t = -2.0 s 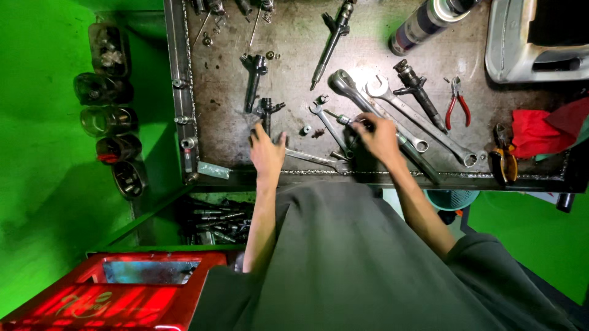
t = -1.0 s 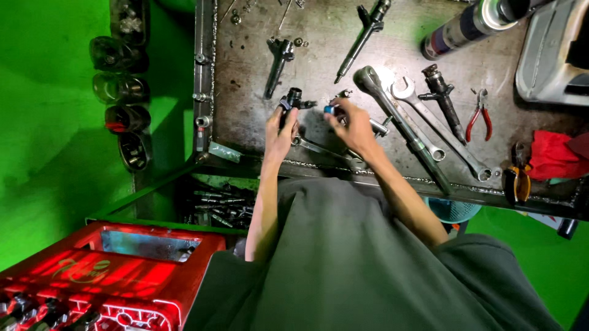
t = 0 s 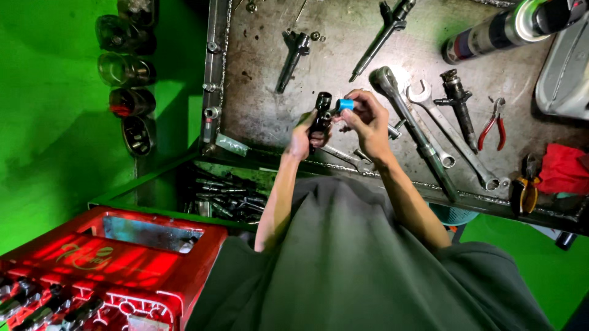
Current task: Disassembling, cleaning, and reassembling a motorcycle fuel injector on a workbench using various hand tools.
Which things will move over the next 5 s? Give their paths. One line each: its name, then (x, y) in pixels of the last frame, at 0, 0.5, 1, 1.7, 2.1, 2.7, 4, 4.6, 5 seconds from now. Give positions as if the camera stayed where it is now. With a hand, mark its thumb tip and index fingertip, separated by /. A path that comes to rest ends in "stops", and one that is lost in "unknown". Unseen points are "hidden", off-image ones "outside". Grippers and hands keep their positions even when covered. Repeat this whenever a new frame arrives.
black fuel injector body: (320, 119) (314, 114) (270, 65) (264, 70) stops
black fuel injector body: (292, 61) (292, 61) (292, 61) (293, 45) (293, 64) (275, 67) (281, 96) (272, 99) (278, 105)
small blue sleeve: (345, 105) (350, 100) (340, 110) (320, 104) (320, 82) (308, 59) (309, 91) (305, 94) (311, 104)
left hand: (314, 109)/(327, 126) (312, 105)/(320, 119) (274, 70)/(265, 67) (303, 71)/(297, 44) (309, 74)/(306, 60) (298, 78)/(294, 84) (305, 105)/(302, 101) (294, 110)/(292, 107) (300, 111)/(297, 103)
right hand: (341, 116)/(346, 102) (347, 108)/(352, 97) (334, 113)/(339, 102) (317, 113)/(318, 100) (316, 85)/(323, 76) (305, 69)/(310, 52) (313, 86)/(317, 97) (303, 100)/(309, 104) (310, 95)/(316, 102)

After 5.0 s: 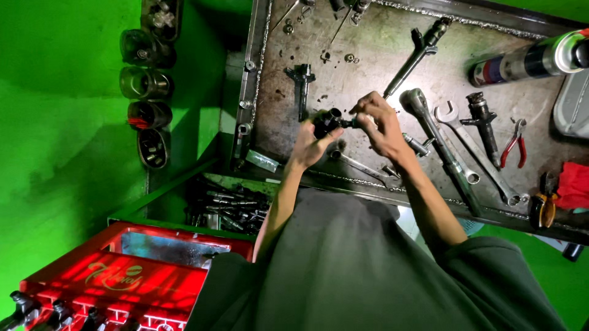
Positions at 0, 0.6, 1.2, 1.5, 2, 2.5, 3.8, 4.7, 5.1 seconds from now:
black fuel injector body: (303, 90) (303, 90) (303, 90) (303, 90) (297, 78) (300, 61) stops
black fuel injector body: (327, 123) (326, 123) (321, 124) (326, 129) (283, 131) (290, 123) (344, 124) (362, 138) (380, 135)
small blue sleeve: (357, 122) hidden hidden hidden (306, 115) (309, 109) (374, 127) (388, 129) (408, 126)
metal T-handle tap wrench: (416, 146) (416, 146) (416, 146) (416, 146) (416, 146) (416, 146) (416, 146) (418, 151) (453, 138)
left hand: (344, 128)/(339, 120) (347, 132)/(343, 128) (343, 132)/(334, 133) (335, 134)/(326, 126) (303, 127)/(294, 129) (303, 121)/(295, 130) (362, 134)/(351, 136) (381, 138)/(375, 136) (399, 135)/(393, 132)
right hand: (358, 113)/(359, 120) (354, 115)/(359, 130) (352, 112)/(358, 131) (343, 113)/(349, 130) (291, 91)/(303, 88) (304, 96)/(304, 95) (367, 130)/(368, 124) (421, 158)/(418, 148) (457, 148)/(459, 129)

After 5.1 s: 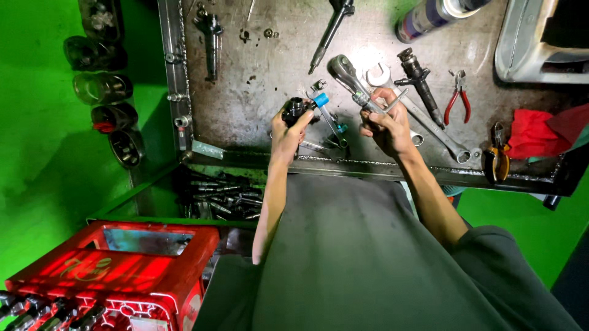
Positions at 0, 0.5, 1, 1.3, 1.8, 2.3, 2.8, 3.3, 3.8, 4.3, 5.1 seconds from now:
black fuel injector body: (294, 113) (289, 113) (279, 136) (284, 142) (289, 153) (316, 147) (315, 142) (303, 144) (300, 135) stops
small blue sleeve: (320, 100) (319, 103) (309, 134) (313, 148) (323, 150) (344, 140) (347, 133) (337, 140) stops
metal T-handle tap wrench: (371, 106) (364, 119) (354, 134) (349, 150) (359, 146) (374, 138) (381, 128) (377, 139) (369, 144) (373, 146) (374, 140)
left hand: (312, 111)/(308, 109) (307, 115)/(305, 110) (297, 137)/(293, 139) (299, 149)/(294, 156) (318, 155)/(316, 148) (324, 156)/(327, 142) (322, 152)/(327, 134) (328, 147)/(323, 142) (321, 145)/(311, 148) (326, 142)/(322, 141) (326, 150)/(325, 140)
right hand: (371, 117)/(374, 96) (369, 124)/(370, 114) (353, 138)/(359, 133) (372, 174)/(355, 160) (362, 121)/(363, 124) (375, 114)/(371, 122) (383, 103)/(380, 108) (389, 106)/(381, 114) (376, 136)/(378, 143) (384, 157)/(391, 152) (395, 110)/(388, 117)

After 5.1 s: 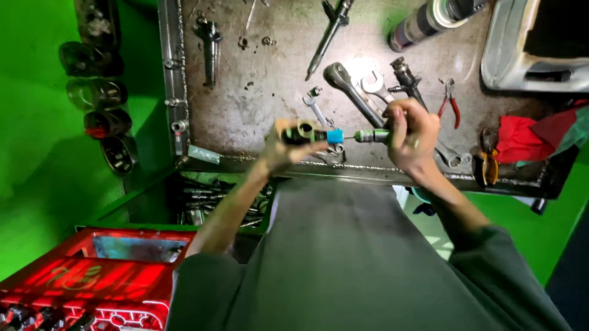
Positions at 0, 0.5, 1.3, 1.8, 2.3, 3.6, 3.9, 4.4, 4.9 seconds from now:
black fuel injector body: (298, 134) (296, 128) (299, 125) (303, 145) (300, 143) (311, 154) (309, 147) (291, 137) (294, 142)
small blue sleeve: (334, 136) (332, 131) (337, 129) (336, 141) (336, 148) (343, 146) (343, 141) (321, 139) (325, 137)
metal T-handle tap wrench: (375, 136) (372, 132) (375, 128) (368, 139) (374, 147) (377, 141) (377, 138) (357, 139) (360, 135)
left hand: (327, 147)/(325, 137) (331, 130)/(306, 144) (326, 132)/(320, 133) (323, 156)/(320, 149) (330, 154)/(320, 152) (329, 156)/(334, 144) (328, 154)/(333, 140) (315, 129)/(291, 144) (316, 142)/(312, 137)
right hand: (395, 106)/(388, 114) (384, 126)/(383, 128) (386, 120)/(384, 104) (372, 114)/(369, 127) (393, 120)/(383, 127) (383, 108)/(380, 127) (379, 112)/(376, 126) (362, 146)/(355, 128) (361, 110)/(359, 122)

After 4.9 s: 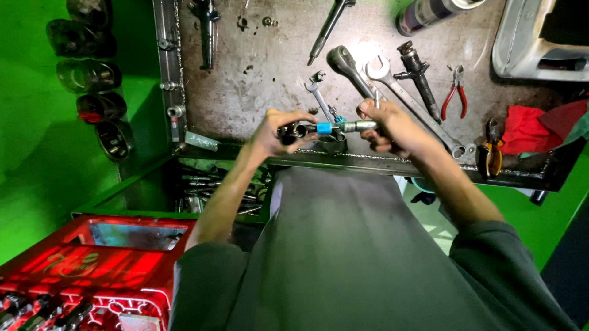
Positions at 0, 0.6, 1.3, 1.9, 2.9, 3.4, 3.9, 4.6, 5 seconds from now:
black fuel injector body: (293, 131) (287, 126) (293, 122) (304, 139) (285, 122) (316, 124) (303, 133) stops
small blue sleeve: (324, 128) (314, 128) (325, 123) (332, 137) (312, 115) (324, 118) (337, 121) (332, 122) (336, 119)
metal T-handle tap wrench: (361, 126) (347, 129) (360, 125) (366, 137) (376, 109) (347, 105) stops
left hand: (315, 132)/(311, 127) (310, 120)/(292, 137) (318, 129)/(315, 129) (330, 139)/(327, 130) (308, 122)/(299, 126) (334, 133)/(326, 133) (323, 112)/(302, 137) (315, 109)/(296, 134) (317, 109)/(298, 133)
right hand: (362, 100)/(360, 112) (365, 119)/(360, 124) (367, 119)/(366, 121) (369, 115)/(364, 122) (378, 117)/(375, 108) (335, 113)/(339, 137) (326, 121)/(333, 124) (328, 134)/(324, 119) (322, 129)/(324, 109)

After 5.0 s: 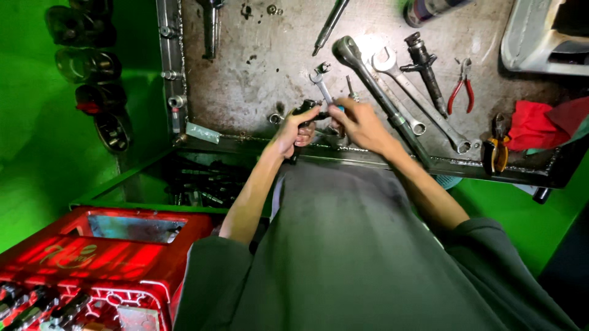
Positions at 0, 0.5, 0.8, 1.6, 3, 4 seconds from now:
black fuel injector body: (303, 123) (299, 112) (306, 111) (295, 111) (302, 120) (299, 119)
small blue sleeve: (340, 109) (357, 99) (364, 94) stops
small puller tool with teal knob: (343, 113) (343, 113) (343, 113) (347, 100) (350, 112) (353, 112)
left hand: (320, 101)/(301, 125) (315, 113)/(297, 101) (313, 116)/(303, 102) (310, 111)/(302, 109) (332, 132)/(326, 124) (328, 129)/(322, 123)
right hand: (325, 121)/(327, 101) (354, 109)/(366, 100) (355, 105)/(370, 89) (343, 112)/(344, 101) (357, 118)/(351, 107) (350, 119)/(352, 105)

